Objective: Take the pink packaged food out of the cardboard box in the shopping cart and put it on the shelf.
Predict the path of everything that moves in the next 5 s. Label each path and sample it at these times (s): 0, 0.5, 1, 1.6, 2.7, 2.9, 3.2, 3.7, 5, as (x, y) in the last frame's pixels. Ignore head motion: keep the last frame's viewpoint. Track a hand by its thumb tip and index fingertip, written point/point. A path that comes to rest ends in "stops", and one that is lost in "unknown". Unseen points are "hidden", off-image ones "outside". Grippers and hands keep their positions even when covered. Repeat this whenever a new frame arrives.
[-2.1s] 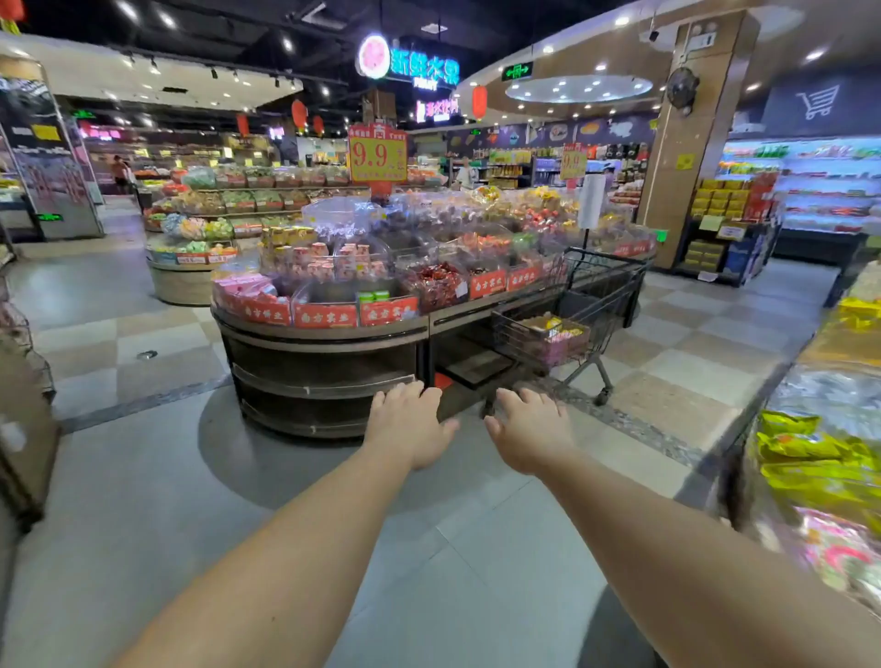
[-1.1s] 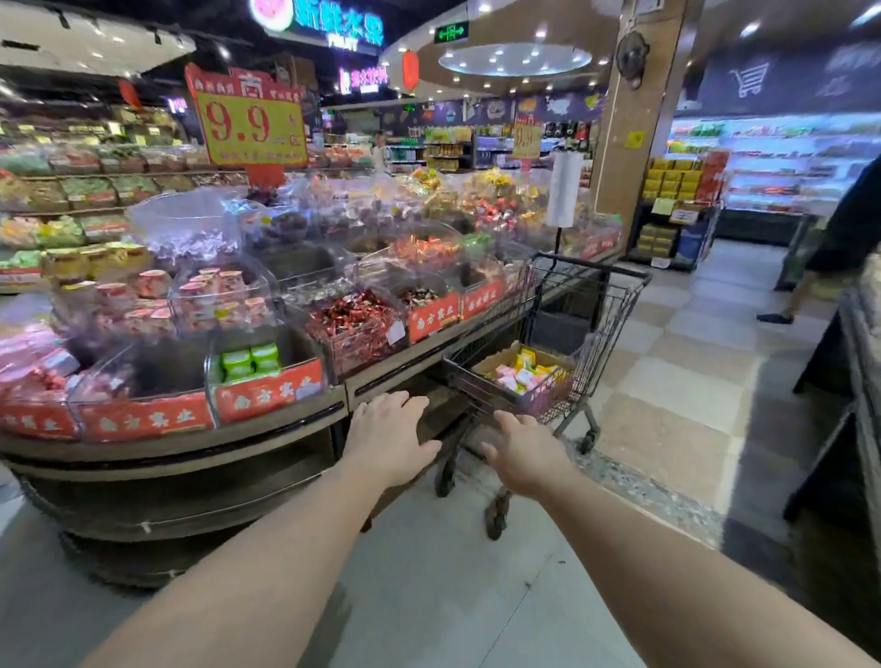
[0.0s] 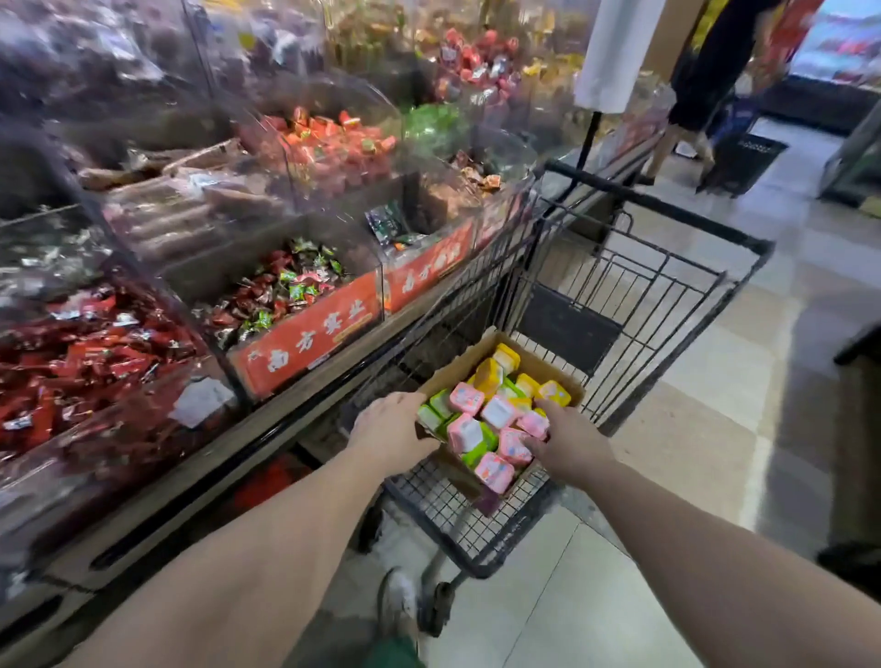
pink lidded snack cup: (465, 434) (465, 434) (468, 431) (469, 431) outside outside hidden hidden outside
pink lidded snack cup: (500, 412) (500, 412) (497, 411) (496, 411) outside outside outside outside outside
left hand: (442, 439)/(427, 396) (460, 403)/(443, 383) (477, 426)/(449, 421) (473, 435)/(456, 424) outside outside unknown
right hand: (521, 439)/(536, 400) (508, 412)/(518, 394) (497, 415)/(512, 401) (497, 415)/(503, 403) outside outside outside outside outside

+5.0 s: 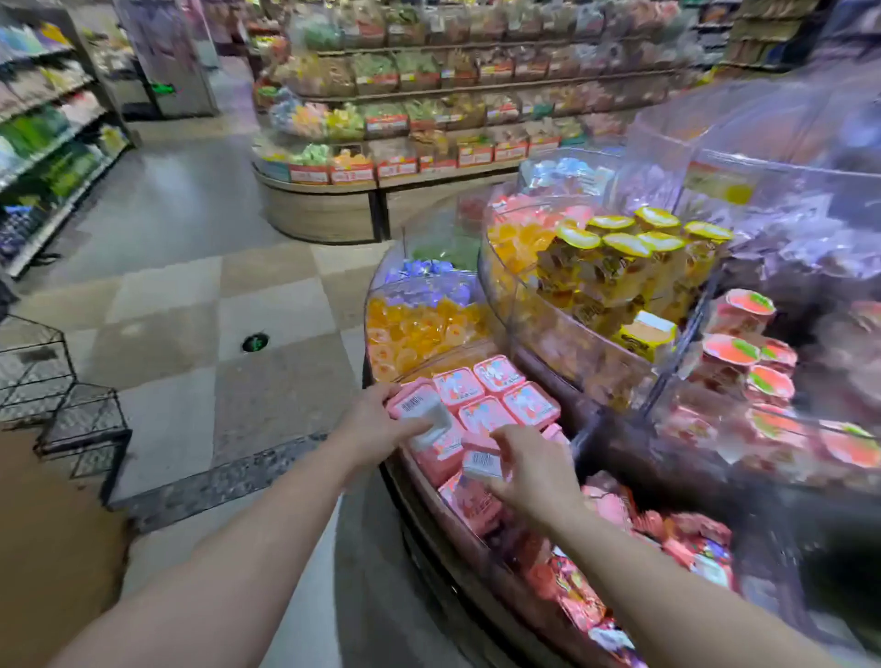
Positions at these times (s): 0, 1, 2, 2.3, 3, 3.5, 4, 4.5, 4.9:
pink lidded snack cup: (420, 412) (413, 387) (393, 368) (395, 371) (397, 365) (395, 366) (400, 372) (420, 423) (403, 414)
pink lidded snack cup: (483, 460) (463, 479) (491, 466) (502, 452) (519, 451) (497, 461) (506, 458) stops
left hand: (426, 429)/(415, 406) (450, 412)/(448, 391) (443, 406)/(434, 382) (443, 409)/(438, 383) (444, 405)/(439, 382) (438, 403)/(438, 376) (441, 411)/(440, 383) (428, 466)/(453, 433) (430, 446)/(451, 395)
right hand: (476, 473)/(490, 440) (474, 482)/(502, 472) (490, 480)/(520, 482) (503, 478)/(534, 442) (498, 445)/(518, 456) (510, 483)/(519, 460) (481, 477)/(505, 461) (478, 431)/(457, 448) (453, 442)/(450, 442)

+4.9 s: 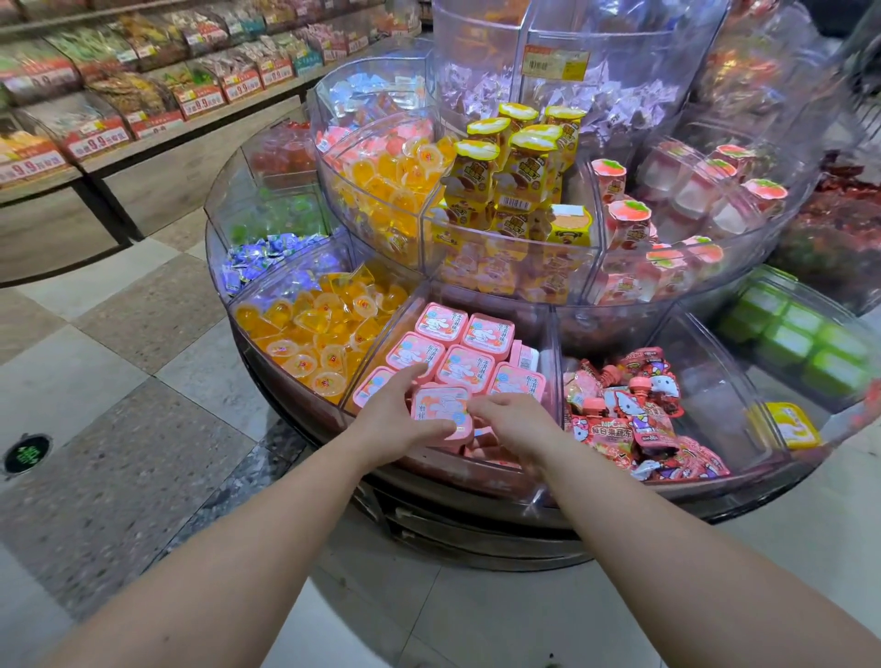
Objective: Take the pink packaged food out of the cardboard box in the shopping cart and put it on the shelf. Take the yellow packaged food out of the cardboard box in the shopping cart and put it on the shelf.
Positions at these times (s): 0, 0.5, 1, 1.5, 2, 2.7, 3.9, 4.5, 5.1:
pink lidded snack cup: (442, 409) (455, 398) (491, 403) (496, 434) (502, 433) (603, 451) hidden hidden hidden
left hand: (456, 423)/(430, 364) (464, 414)/(449, 368) (478, 404)/(480, 369) (488, 418)/(471, 393) (492, 444)/(473, 394) outside outside outside outside
right hand: (470, 405)/(460, 408) (475, 402)/(474, 415) (503, 414)/(506, 433) (518, 443)/(518, 462) (516, 437)/(519, 434) outside outside outside outside

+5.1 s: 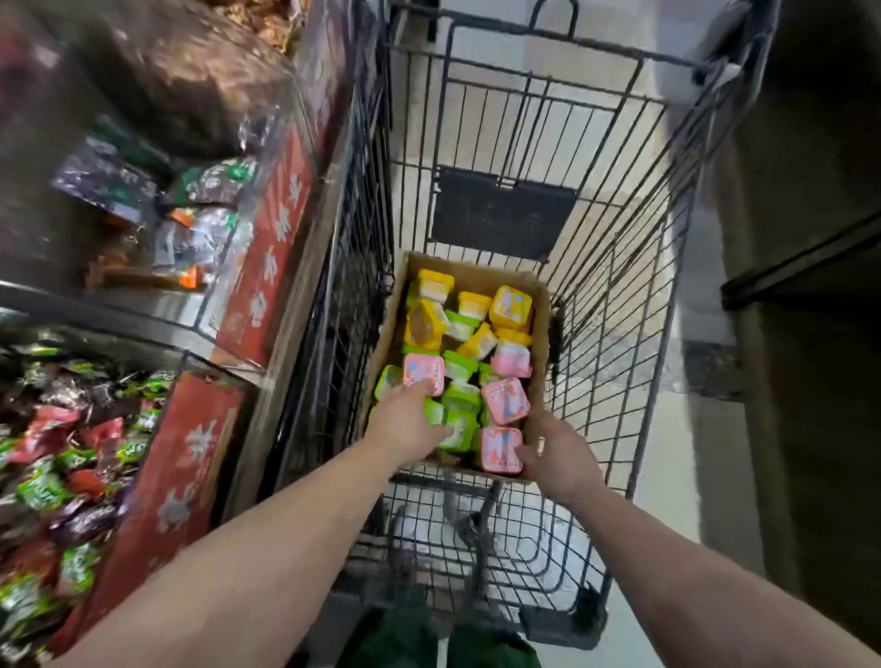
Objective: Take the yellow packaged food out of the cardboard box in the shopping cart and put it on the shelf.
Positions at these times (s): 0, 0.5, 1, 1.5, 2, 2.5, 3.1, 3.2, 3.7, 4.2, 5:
pink lidded snack cup: (424, 373) (424, 373) (424, 373) (423, 375) (434, 384) (428, 441) hidden hidden hidden hidden hidden
pink lidded snack cup: (501, 449) (497, 449) (488, 449) (488, 433) (495, 426) (510, 449) hidden hidden hidden hidden hidden
left hand: (452, 429)/(430, 389) (479, 452)/(461, 419) (482, 466)/(476, 455) (431, 382)/(394, 361) (423, 392)/(418, 385) (411, 459)/(411, 461) unknown
right hand: (517, 453)/(523, 425) (500, 450)/(513, 431) (495, 458)/(504, 437) (502, 434)/(507, 415) (510, 431)/(512, 411) (532, 459)/(531, 426) unknown

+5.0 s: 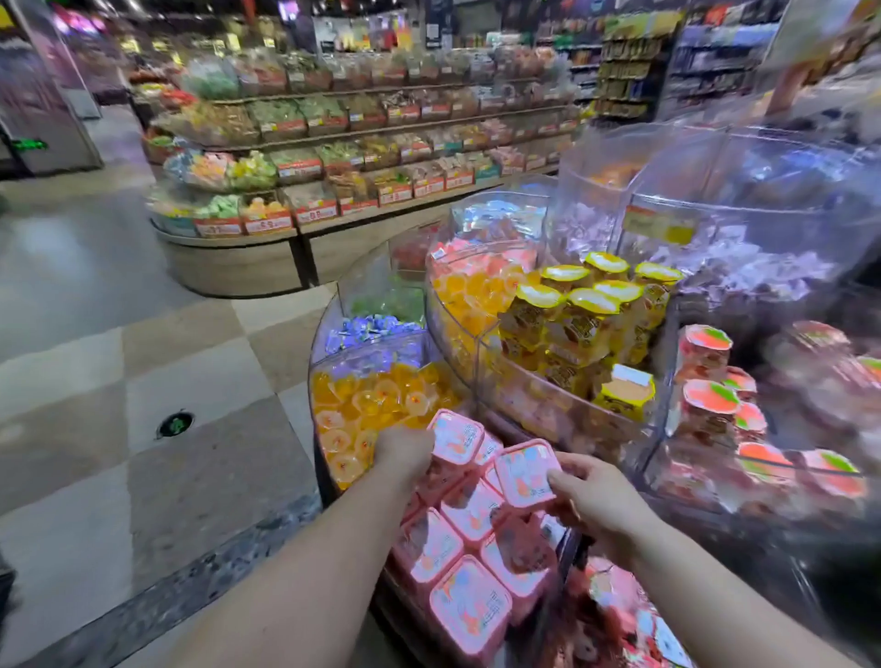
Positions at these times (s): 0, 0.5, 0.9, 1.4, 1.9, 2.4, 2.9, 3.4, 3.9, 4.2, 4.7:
pink lidded snack cup: (454, 438) (478, 427) stops
pink lidded snack cup: (529, 474) (488, 474) (438, 464) (438, 455) stops
left hand: (432, 430)/(428, 442) (450, 416)/(447, 419) (423, 460)/(431, 457) (429, 440)/(432, 430) (475, 409)/(474, 402) outside outside outside outside outside outside
right hand: (549, 479)/(528, 466) (508, 467)/(493, 463) (470, 450)/(465, 448) (452, 467)/(474, 462) (497, 466)/(524, 457) outside outside outside outside outside outside

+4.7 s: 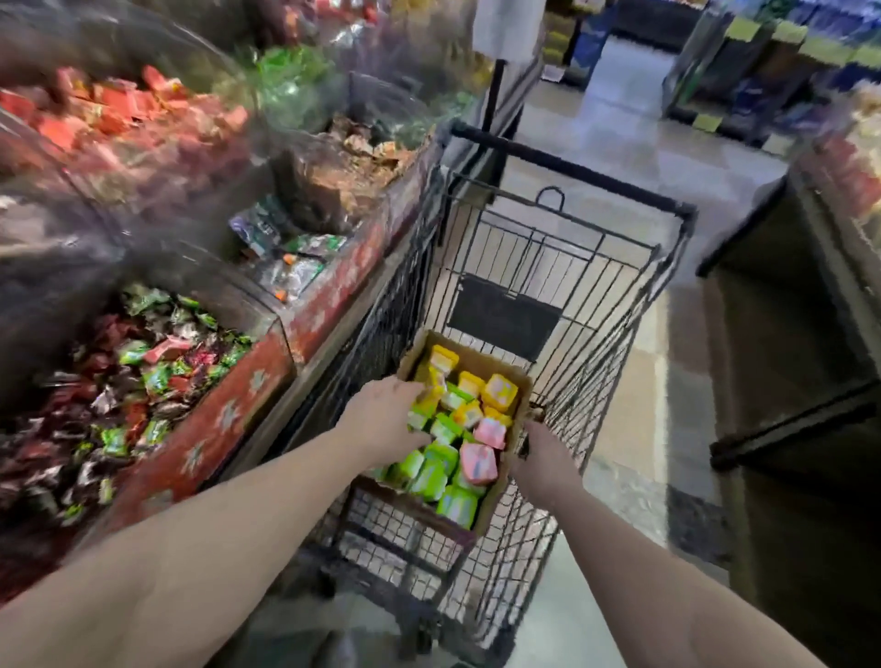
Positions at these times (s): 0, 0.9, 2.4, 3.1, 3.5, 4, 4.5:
pink lidded snack cup: (478, 461) (478, 461) (250, 603) hidden hidden hidden hidden
pink lidded snack cup: (490, 432) (489, 413) (328, 552) hidden hidden hidden hidden
left hand: (431, 432)/(421, 381) (473, 452)/(444, 424) (269, 628)/(255, 622) unknown
right hand: (502, 455)/(512, 427) (487, 422)/(486, 400) (351, 554)/(331, 539) unknown

